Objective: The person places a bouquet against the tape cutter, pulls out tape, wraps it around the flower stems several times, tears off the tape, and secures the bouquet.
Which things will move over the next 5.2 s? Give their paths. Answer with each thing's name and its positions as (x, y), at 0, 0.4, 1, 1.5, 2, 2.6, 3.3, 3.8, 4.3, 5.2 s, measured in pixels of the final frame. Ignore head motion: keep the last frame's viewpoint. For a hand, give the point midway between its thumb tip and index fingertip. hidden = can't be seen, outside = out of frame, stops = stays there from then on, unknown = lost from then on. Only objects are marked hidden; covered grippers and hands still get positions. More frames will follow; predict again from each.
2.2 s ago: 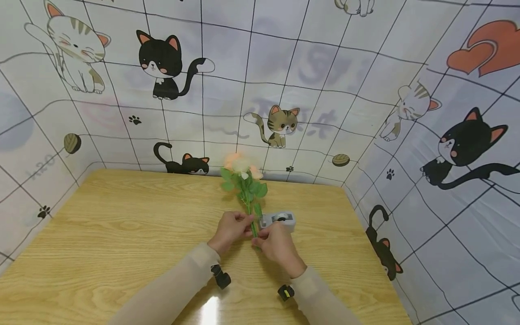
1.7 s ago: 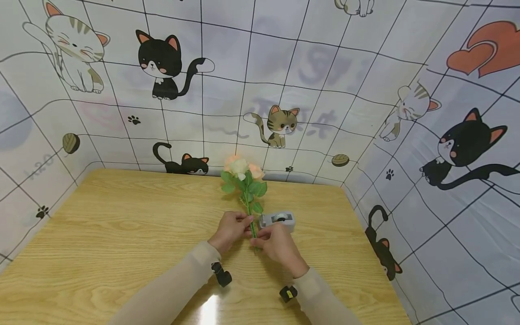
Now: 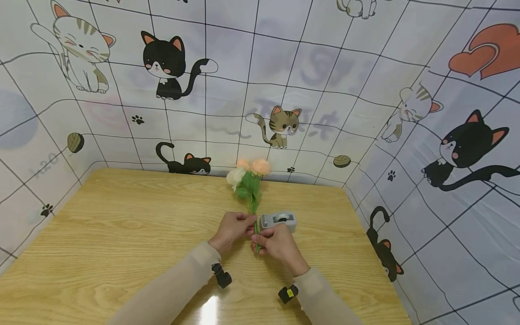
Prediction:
bouquet of peach and white roses: (251, 190) (252, 189) (252, 189) (253, 189) (252, 190) (253, 191) (253, 188) (254, 189) (251, 190) (244, 181)

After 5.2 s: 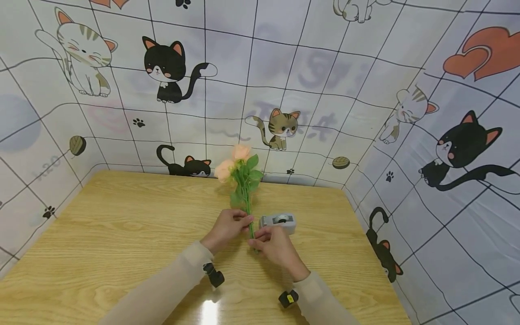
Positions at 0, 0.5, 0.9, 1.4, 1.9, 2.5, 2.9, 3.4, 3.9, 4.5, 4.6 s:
bouquet of peach and white roses: (244, 182) (241, 183) (239, 183) (236, 183) (235, 184) (235, 186) (236, 186) (237, 187) (240, 187) (235, 189) (233, 189)
left hand: (255, 218) (252, 219) (251, 221) (248, 224) (245, 224) (245, 225) (244, 224) (245, 225) (246, 230) (242, 231) (239, 230)
right hand: (254, 242) (250, 243) (247, 245) (245, 249) stops

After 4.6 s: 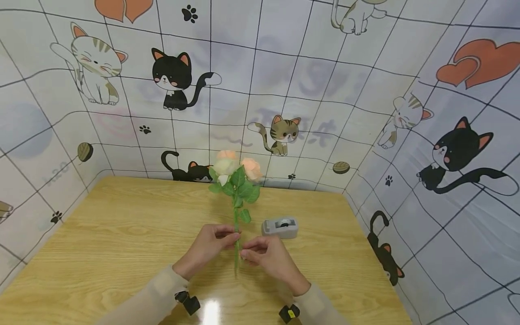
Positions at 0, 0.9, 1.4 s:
bouquet of peach and white roses: (236, 193) (198, 192) (168, 190)
left hand: (242, 233) (197, 230) (161, 227)
right hand: (244, 251) (287, 231) (306, 229)

